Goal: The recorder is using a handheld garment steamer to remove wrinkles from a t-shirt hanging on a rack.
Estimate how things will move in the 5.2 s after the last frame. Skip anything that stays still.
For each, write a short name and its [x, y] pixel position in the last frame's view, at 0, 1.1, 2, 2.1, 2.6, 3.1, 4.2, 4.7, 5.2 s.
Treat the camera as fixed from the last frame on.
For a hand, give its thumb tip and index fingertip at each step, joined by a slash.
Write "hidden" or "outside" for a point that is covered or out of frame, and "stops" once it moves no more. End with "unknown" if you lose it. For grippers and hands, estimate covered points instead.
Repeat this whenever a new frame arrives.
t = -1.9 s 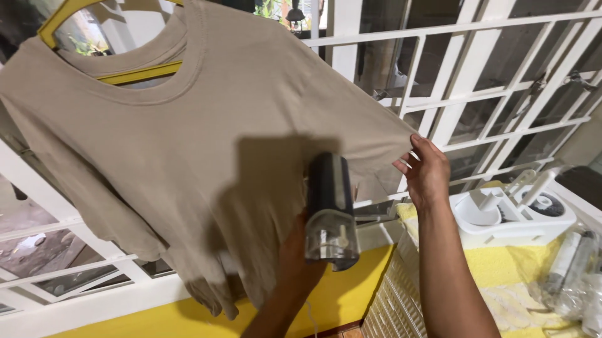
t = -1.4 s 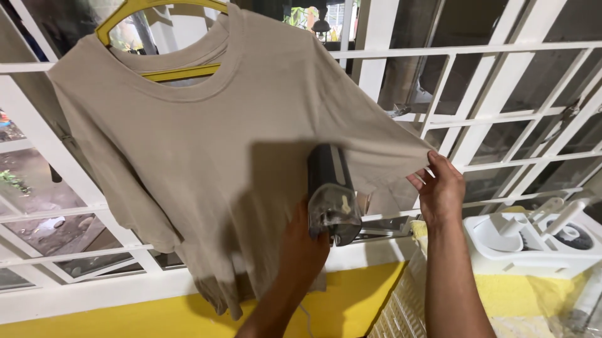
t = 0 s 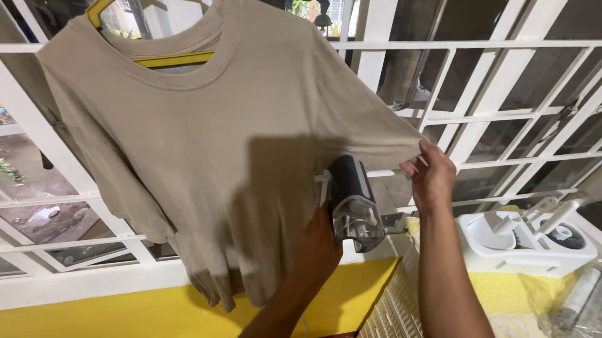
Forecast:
dark handheld garment steamer with clear tank: [354, 203] [369, 204] [358, 209] [360, 209] [354, 194] [365, 198] [389, 180] [380, 183] [356, 186]
beige t-shirt: [216, 150] [212, 151] [211, 156] [211, 156] [223, 154] [241, 156] [240, 167] [231, 169] [233, 169]
left hand: [334, 231]/[327, 202] [351, 223]/[344, 204] [333, 224]/[325, 203] [336, 235]/[331, 201] [363, 103]/[365, 105] [391, 90]/[390, 90] [402, 92]/[405, 93] [373, 137]/[393, 120] [388, 114]/[391, 110]
right hand: [426, 143]/[420, 143] [429, 142]/[425, 142] [338, 223]/[340, 218] [337, 219]/[339, 215] [331, 211]/[334, 207] [341, 220]/[343, 218] [364, 200]/[368, 197] [357, 200]/[357, 203] [336, 211]/[347, 201]

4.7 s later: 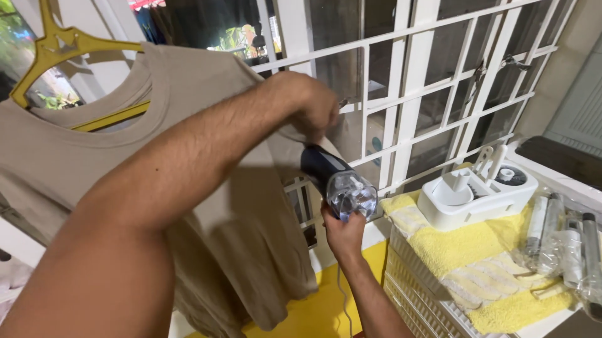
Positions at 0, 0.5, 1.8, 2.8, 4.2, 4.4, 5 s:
dark handheld garment steamer with clear tank: [340, 183] [320, 192] [237, 248] [177, 269] [188, 268] [192, 281] [186, 298]
beige t-shirt: [198, 211] [199, 210] [203, 194] [197, 188] [205, 188] [203, 190] [204, 179]
left hand: [320, 145]/[333, 126] [326, 122]/[328, 118] [129, 282]/[110, 295] outside/[5, 328] [57, 326]/[36, 315] [106, 303]/[77, 299] [90, 305]/[90, 292]
right hand: [324, 205]/[325, 207] [309, 220]/[316, 208] [231, 280]/[235, 267] [184, 303]/[182, 295] [192, 300]/[189, 291] [196, 307]/[195, 299] [203, 320]/[196, 315]

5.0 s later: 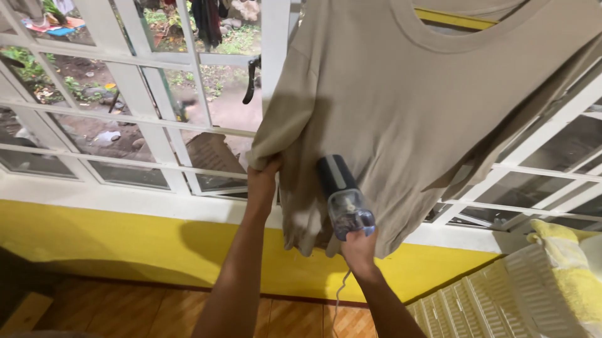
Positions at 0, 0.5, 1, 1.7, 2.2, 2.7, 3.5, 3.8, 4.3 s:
dark handheld garment steamer with clear tank: [344, 196] [327, 196] [323, 197] [320, 179] [326, 181] [338, 184] [336, 192] [335, 195] [349, 191]
beige t-shirt: [395, 103] [395, 103] [406, 105] [399, 102] [396, 101] [398, 100] [388, 100] [368, 101] [367, 100]
left hand: [279, 159]/[276, 149] [276, 146]/[271, 136] [275, 140]/[270, 131] [269, 131]/[270, 127] [274, 133]/[272, 126] [278, 130]/[276, 122] [289, 163]/[282, 149] [271, 165]/[271, 159] [254, 177]/[256, 172]
right hand: [352, 221]/[347, 214] [339, 222]/[334, 209] [325, 219]/[323, 211] [310, 212]/[317, 206] [312, 200]/[327, 190] [326, 207]/[333, 202] [323, 214]/[328, 211] [321, 215]/[331, 208] [333, 214]/[345, 207]

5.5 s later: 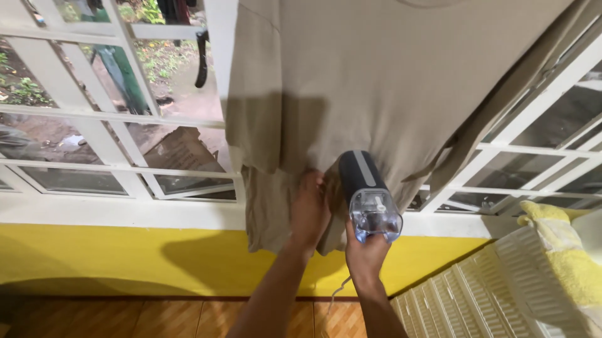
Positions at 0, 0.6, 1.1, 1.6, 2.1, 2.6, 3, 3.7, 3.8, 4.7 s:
dark handheld garment steamer with clear tank: [369, 196] [384, 208] [403, 209] [413, 200] [387, 195] [366, 168] [361, 157] [344, 152] [334, 157] [416, 179]
beige t-shirt: [362, 84] [347, 91] [342, 90] [338, 89] [333, 96] [353, 95] [354, 96] [356, 98] [354, 98] [331, 101]
left hand: [329, 185]/[322, 177] [316, 180]/[302, 173] [311, 182]/[292, 170] [315, 184]/[294, 172] [317, 187]/[311, 183] [328, 199]/[323, 196] [325, 205]/[324, 201] [328, 208]/[327, 202] [326, 207]/[325, 200] [356, 160]/[348, 135]
right hand: [352, 220]/[369, 210] [365, 227]/[375, 221] [383, 228]/[392, 223] [396, 220]/[403, 217] [366, 221]/[375, 215] [345, 194]/[354, 185] [343, 186]/[356, 176] [337, 186]/[345, 181] [333, 190]/[338, 184] [395, 205]/[408, 196]

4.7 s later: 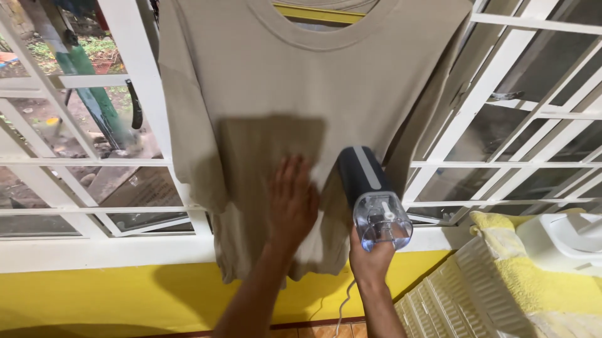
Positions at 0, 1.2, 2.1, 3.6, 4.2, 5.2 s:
dark handheld garment steamer with clear tank: [373, 198] [361, 222] [380, 233] [355, 250] [343, 250] [362, 258]
beige t-shirt: [306, 117] [306, 117] [306, 117] [306, 117] [306, 117] [307, 138]
left hand: [310, 185]/[300, 163] [308, 222]/[303, 198] [345, 269]/[342, 248] [362, 309]/[350, 273] [360, 290]/[356, 279] [359, 296]/[355, 281]
right hand: [355, 224]/[368, 214] [345, 249]/[361, 239] [364, 250]/[374, 244] [359, 273]/[358, 262] [362, 280]/[361, 264] [400, 227]/[397, 225]

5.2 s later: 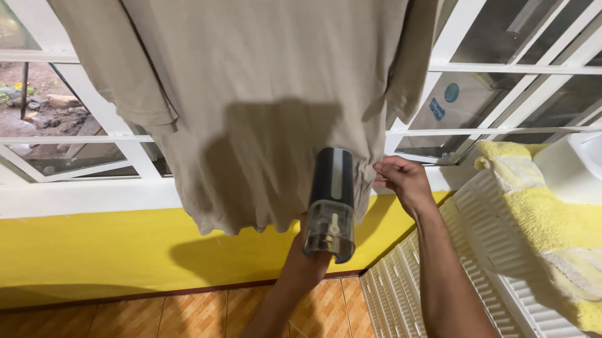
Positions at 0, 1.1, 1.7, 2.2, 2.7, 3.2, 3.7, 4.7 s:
dark handheld garment steamer with clear tank: [331, 204] [323, 190] [319, 177] [324, 150] [313, 156] [284, 179] [299, 167] [314, 176]
beige t-shirt: [268, 66] [278, 61] [289, 50] [292, 39] [281, 44] [287, 37] [291, 41] [281, 43]
left hand: [327, 248]/[323, 230] [319, 222]/[306, 201] [310, 215]/[295, 190] [320, 189]/[307, 165] [308, 191]/[292, 169] [277, 213]/[265, 193] [290, 203]/[275, 180] [300, 212]/[291, 190]
right hand: [380, 166]/[377, 164] [392, 157]/[391, 152] [394, 151]/[393, 148] [396, 155]/[395, 152] [378, 122]/[378, 119] [390, 119]/[389, 117] [393, 122]/[393, 119] [292, 201]/[300, 193]

